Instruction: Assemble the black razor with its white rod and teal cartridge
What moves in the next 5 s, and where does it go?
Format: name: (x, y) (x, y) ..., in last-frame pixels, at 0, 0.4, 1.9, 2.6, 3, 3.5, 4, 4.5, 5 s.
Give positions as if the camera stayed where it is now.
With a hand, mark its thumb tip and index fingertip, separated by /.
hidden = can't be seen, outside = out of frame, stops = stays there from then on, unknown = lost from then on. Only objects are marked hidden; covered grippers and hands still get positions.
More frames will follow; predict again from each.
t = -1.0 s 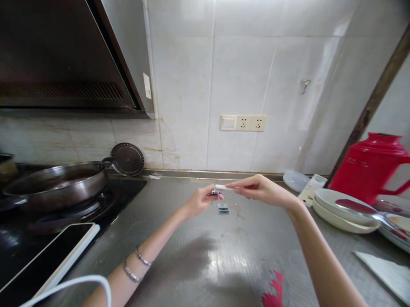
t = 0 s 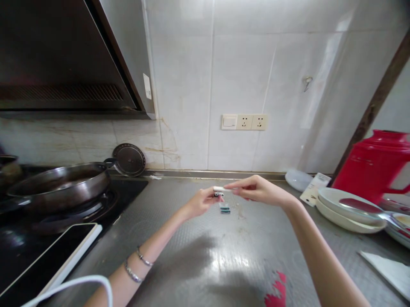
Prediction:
black and silver razor handle: (217, 194) (217, 194) (213, 203) (213, 209) stops
white toothbrush-like rod: (234, 191) (240, 200) (234, 185) (231, 186) (231, 187) (233, 185) (230, 187) (232, 186) (232, 185)
left hand: (221, 201)/(223, 200) (222, 200)/(222, 200) (219, 193)/(218, 202) (220, 202)/(218, 213) (221, 200)/(217, 210) stops
right hand: (235, 197)/(224, 193) (239, 199)/(228, 195) (229, 187)/(222, 182) (228, 189)/(220, 185) (228, 190)/(220, 185) (230, 188)/(222, 183) (230, 189)/(222, 182) (230, 188)/(230, 192) (230, 187)/(231, 191)

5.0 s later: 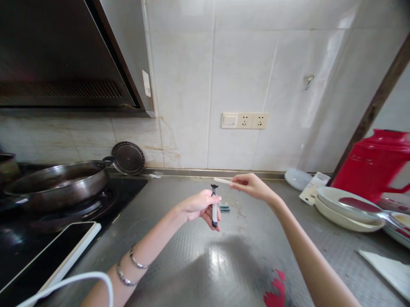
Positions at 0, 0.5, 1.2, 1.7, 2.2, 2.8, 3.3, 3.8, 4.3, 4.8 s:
black and silver razor handle: (215, 206) (214, 207) (214, 205) (210, 192) (211, 195) (212, 195) (213, 185) (210, 193) (209, 195) (206, 184)
white toothbrush-like rod: (233, 183) (230, 185) (239, 171) (232, 200) (226, 216) (227, 206) (215, 214) (223, 205) (220, 215) (224, 214)
left hand: (223, 199)/(220, 208) (222, 199)/(219, 207) (223, 198)/(219, 201) (219, 189)/(215, 190) (221, 191)/(216, 191) (223, 192)/(217, 192) (222, 190)/(217, 191) (221, 190)/(217, 190) (221, 190)/(216, 191) (211, 188)/(210, 189)
right hand: (230, 186)/(231, 190) (229, 187)/(230, 191) (237, 173)/(234, 174) (228, 191)/(221, 194) (226, 201)/(220, 208) (225, 199)/(222, 208) (217, 200)/(211, 209) (220, 198)/(217, 208) (219, 200)/(216, 210) (223, 213)/(212, 218)

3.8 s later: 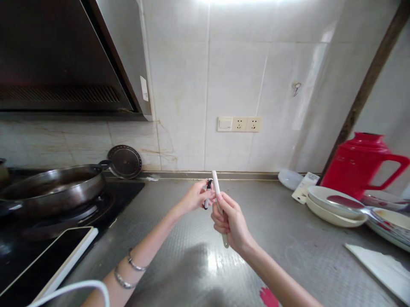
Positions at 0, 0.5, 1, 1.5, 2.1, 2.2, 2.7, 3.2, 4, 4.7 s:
black and silver razor handle: (208, 194) (207, 196) (204, 186) (205, 191) (205, 192) (205, 191) (203, 189) (205, 202) stops
white toothbrush-like rod: (220, 206) (217, 215) (220, 214) (225, 203) (220, 200) (223, 193) (224, 192) (229, 179) (223, 184) (224, 183)
left hand: (217, 192)/(214, 192) (217, 192)/(213, 193) (209, 190)/(208, 191) (204, 193)/(208, 193) (204, 194)/(208, 195) (205, 193)/(208, 194) (205, 192)/(208, 192) (214, 194)/(210, 197) (216, 200)/(211, 205) (214, 198)/(209, 201)
right hand: (216, 198)/(214, 209) (216, 201)/(213, 210) (220, 212)/(210, 218) (226, 203)/(215, 196) (221, 201)/(210, 193) (223, 198)/(212, 190) (226, 198)/(215, 192) (228, 182)/(220, 175) (222, 187)/(215, 183) (224, 184)/(218, 179)

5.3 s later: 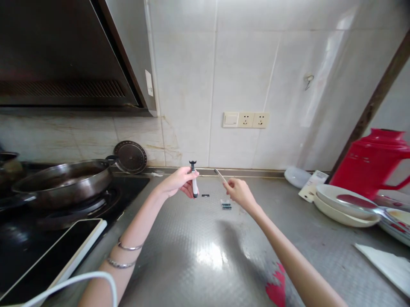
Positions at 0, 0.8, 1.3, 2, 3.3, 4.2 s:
black and silver razor handle: (194, 180) (196, 181) (198, 184) (208, 193) stops
white toothbrush-like rod: (226, 183) (215, 217) stops
left hand: (201, 174)/(198, 179) (204, 176)/(199, 180) (205, 178)/(201, 181) (216, 189)/(211, 189) stops
right hand: (225, 183)/(227, 191) (217, 210)/(217, 210) (224, 197)/(224, 200) (229, 204)/(226, 203) stops

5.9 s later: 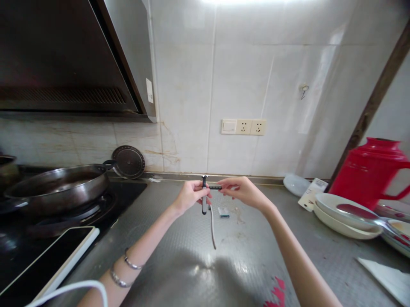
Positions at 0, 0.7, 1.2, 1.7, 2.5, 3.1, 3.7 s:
black and silver razor handle: (204, 196) (204, 194) (207, 196) (214, 192) stops
teal razor cartridge: (215, 188) (217, 185) (219, 177) (216, 179) (216, 180) stops
left hand: (212, 190)/(209, 189) (211, 189)/(210, 185) (218, 195)/(210, 194) (225, 198)/(212, 199) stops
right hand: (223, 191)/(216, 186) (225, 187)/(219, 184) (227, 180)/(222, 176) (224, 183)/(219, 179) (223, 184)/(219, 181) (224, 188)/(220, 184) (225, 188)/(221, 185)

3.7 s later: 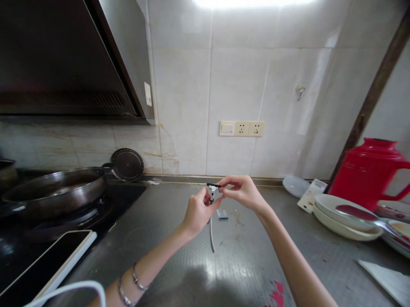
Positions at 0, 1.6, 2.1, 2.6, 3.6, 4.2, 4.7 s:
black and silver razor handle: (211, 196) (206, 209) (203, 221) stops
teal razor cartridge: (214, 185) (204, 194) (202, 209) stops
right hand: (221, 190)/(217, 187) (207, 210)/(210, 218) (205, 223)/(205, 230) (204, 222)/(205, 228) (223, 192)/(227, 202) stops

